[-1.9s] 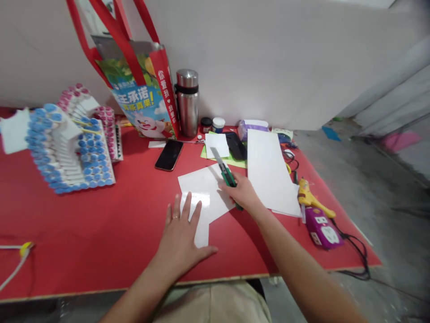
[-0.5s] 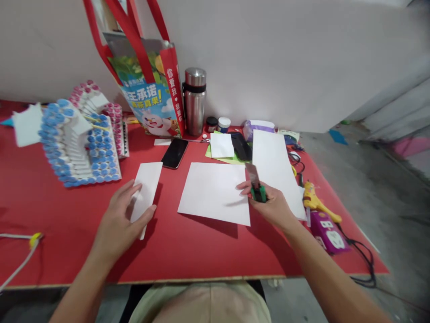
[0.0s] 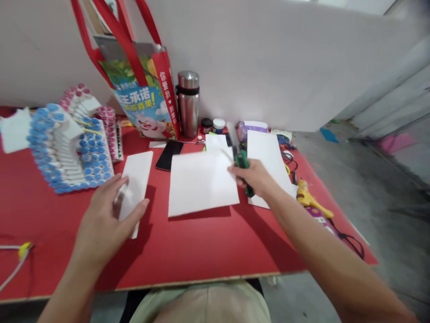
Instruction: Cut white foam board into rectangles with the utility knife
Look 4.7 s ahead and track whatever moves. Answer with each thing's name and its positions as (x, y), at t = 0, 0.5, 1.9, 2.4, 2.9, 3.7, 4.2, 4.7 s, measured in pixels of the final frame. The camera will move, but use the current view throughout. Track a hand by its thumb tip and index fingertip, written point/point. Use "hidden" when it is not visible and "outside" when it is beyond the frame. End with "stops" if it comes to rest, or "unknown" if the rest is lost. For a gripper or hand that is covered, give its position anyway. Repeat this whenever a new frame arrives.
green and black utility knife: (241, 160) (231, 181) (221, 184) (245, 187) (244, 189) stops
narrow foam board with black lettering: (134, 190) (211, 193) (211, 201) (212, 200) (209, 194) (209, 190) stops
wide plain white foam board: (203, 182) (195, 200) (198, 194) stops
left hand: (146, 200)/(133, 178) (212, 202)/(203, 181) (192, 198)/(193, 180) (206, 225)/(210, 187) (214, 231)/(213, 186) (210, 218)/(215, 186) (213, 215)/(216, 184) (212, 214)/(217, 183)
right hand: (228, 168)/(237, 169) (223, 189)/(228, 190) (218, 192)/(217, 183) (235, 196)/(232, 185) (233, 198)/(232, 190) (235, 203)/(233, 194) stops

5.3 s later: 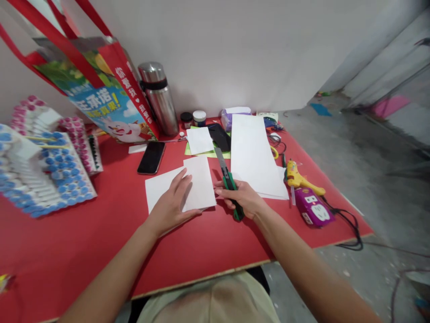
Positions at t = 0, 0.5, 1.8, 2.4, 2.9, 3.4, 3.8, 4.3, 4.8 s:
green and black utility knife: (228, 182) (234, 177) (221, 185) (221, 186) (220, 186) (220, 185) (224, 180) (219, 178) (223, 178)
narrow foam board with black lettering: (199, 183) (205, 168) (191, 188) (191, 188) (193, 187) stops
left hand: (200, 211)/(194, 176) (165, 180)/(165, 163) (204, 213)/(190, 177) (203, 210)/(193, 175) (203, 210)/(199, 177) stops
right hand: (215, 191)/(217, 187) (222, 184)/(227, 182) (218, 201)/(214, 193) (219, 199)/(214, 196) (222, 201)/(221, 198) (222, 201)/(220, 197) (218, 193)/(217, 189) (213, 190)/(215, 187) (217, 187)/(209, 177)

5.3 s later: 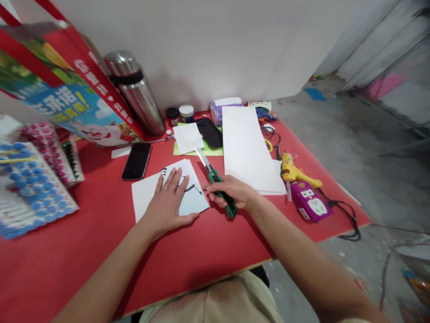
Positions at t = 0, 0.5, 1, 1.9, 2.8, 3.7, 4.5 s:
green and black utility knife: (216, 180) (215, 180) (205, 172) hidden (209, 201) (226, 236) (199, 173)
left hand: (194, 212)/(190, 178) (196, 211)/(189, 178) (192, 183)/(188, 169) (191, 183)/(188, 169) (191, 183)/(188, 168) (191, 183)/(187, 169) (186, 182)/(179, 165)
right hand: (207, 189)/(207, 191) (206, 189)/(208, 195) (203, 177)/(202, 176) unknown

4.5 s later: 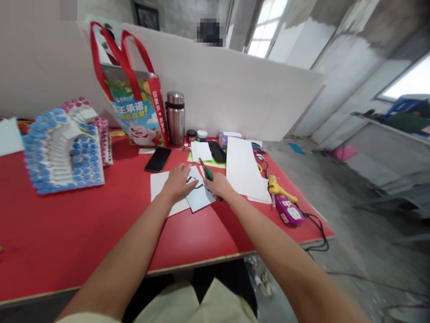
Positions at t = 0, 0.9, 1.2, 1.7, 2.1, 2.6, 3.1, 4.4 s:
green and black utility knife: (208, 175) (327, 241) (232, 185) (216, 179) (235, 187) (207, 192) (263, 182) (225, 176)
narrow foam board with black lettering: (196, 189) (186, 195) (177, 196) (179, 207) (182, 203) (184, 206) (241, 197) (201, 196)
wide plain white foam board: (179, 190) (179, 190) (179, 190) (186, 182) (210, 164) (197, 153) (190, 195) (190, 192)
left hand: (197, 181)/(193, 167) (194, 180)/(196, 181) (187, 174)/(190, 177) (188, 172)/(189, 165) (185, 160)/(186, 167) (180, 161)/(179, 158) (194, 174)/(197, 172) (213, 209)/(210, 182)
right hand: (204, 180)/(207, 185) (316, 245)/(333, 244) (220, 189)/(225, 190) (204, 187)/(212, 183) (218, 186)/(226, 189) (195, 199)/(204, 200) (246, 188)/(255, 189) (216, 186)/(219, 181)

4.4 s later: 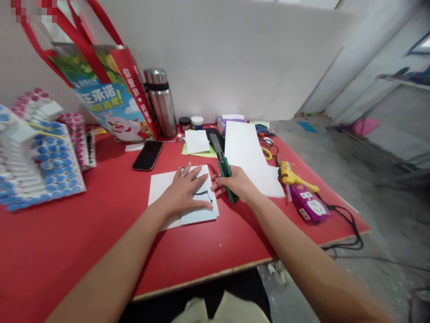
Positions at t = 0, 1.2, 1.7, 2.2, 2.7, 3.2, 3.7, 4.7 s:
green and black utility knife: (225, 169) (219, 176) (219, 176) (218, 176) (218, 176) (218, 177) (218, 178) (215, 174)
left hand: (212, 210)/(208, 177) (202, 221)/(200, 178) (208, 216)/(200, 178) (207, 216)/(200, 180) (207, 215)/(200, 179) (209, 209)/(200, 180) (199, 187)/(200, 174) (199, 188)/(200, 173)
right hand: (215, 181)/(218, 175) (209, 190)/(215, 184) (208, 190)/(214, 185) (208, 190)/(214, 186) (208, 191)/(214, 185) (209, 191)/(214, 185) (208, 193)/(215, 186) (212, 191)/(208, 178)

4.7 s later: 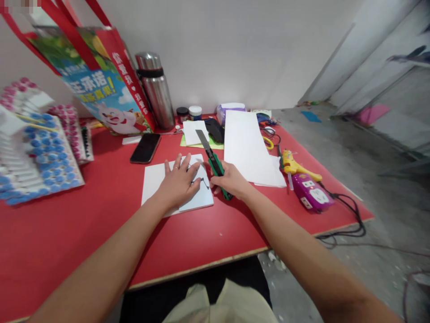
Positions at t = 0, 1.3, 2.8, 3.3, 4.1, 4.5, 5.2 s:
green and black utility knife: (215, 164) (224, 161) hidden (219, 201) (223, 223) (225, 220) (213, 172)
right hand: (212, 182)/(208, 169) (216, 167)/(218, 160) unknown

